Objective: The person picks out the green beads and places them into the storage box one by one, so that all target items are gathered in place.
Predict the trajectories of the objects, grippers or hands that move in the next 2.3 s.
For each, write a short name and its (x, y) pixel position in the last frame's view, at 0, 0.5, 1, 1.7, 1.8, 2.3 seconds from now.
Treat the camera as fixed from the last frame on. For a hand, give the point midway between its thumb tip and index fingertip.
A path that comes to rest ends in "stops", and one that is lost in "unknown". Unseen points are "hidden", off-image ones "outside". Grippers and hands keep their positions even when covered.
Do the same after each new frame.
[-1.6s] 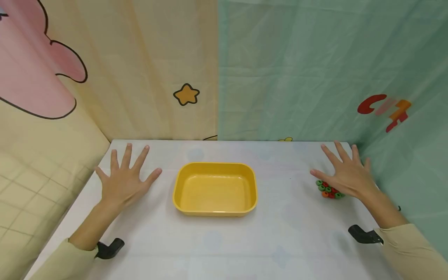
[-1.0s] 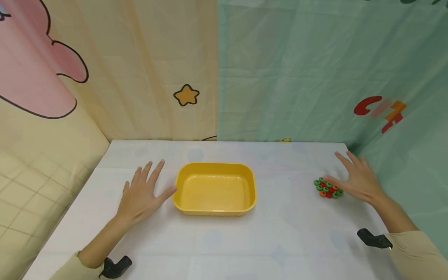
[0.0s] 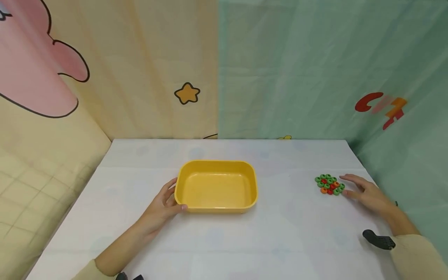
green bead: (342, 187) (343, 187) (343, 176) (315, 164) (311, 162) (296, 161)
right hand: (341, 184) (341, 188) (342, 178) (313, 165) (308, 165) (293, 162)

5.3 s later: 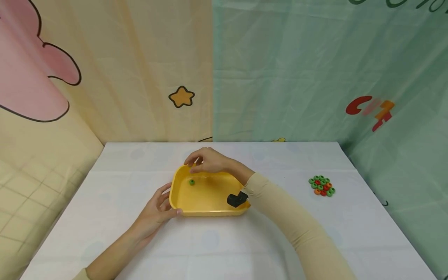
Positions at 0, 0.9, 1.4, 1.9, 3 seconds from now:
right hand: (185, 170) (204, 166) (231, 163) (247, 163) (291, 162)

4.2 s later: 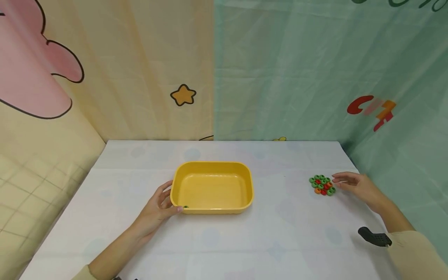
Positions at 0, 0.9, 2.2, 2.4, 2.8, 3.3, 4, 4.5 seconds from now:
green bead: (333, 190) (333, 189) (311, 169) (306, 169) (295, 166) (281, 162) (257, 158) (239, 155)
right hand: (335, 181) (333, 192) (309, 172) (304, 171) (293, 169) (279, 165) (254, 161) (236, 158)

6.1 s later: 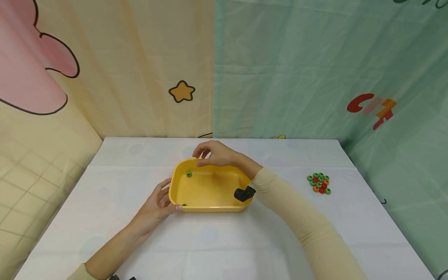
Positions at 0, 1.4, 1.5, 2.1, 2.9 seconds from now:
right hand: (193, 162) (237, 161) (241, 161) (257, 163) (291, 162)

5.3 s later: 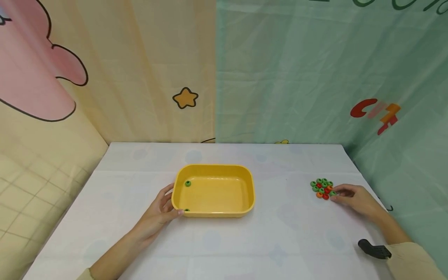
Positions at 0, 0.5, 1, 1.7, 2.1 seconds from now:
green bead: (333, 194) (329, 184) (316, 175) (294, 172) (282, 169)
right hand: (332, 196) (329, 187) (315, 178) (293, 174) (282, 172)

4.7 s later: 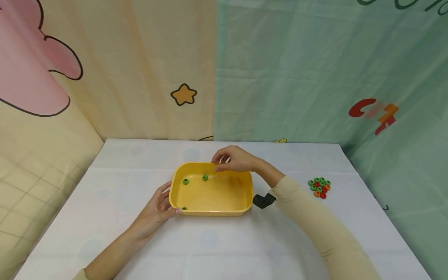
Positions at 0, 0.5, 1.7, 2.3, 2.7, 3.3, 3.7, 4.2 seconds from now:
right hand: (212, 168) (230, 167) (277, 167) (299, 168) (313, 169) (329, 179) (327, 185) (328, 183)

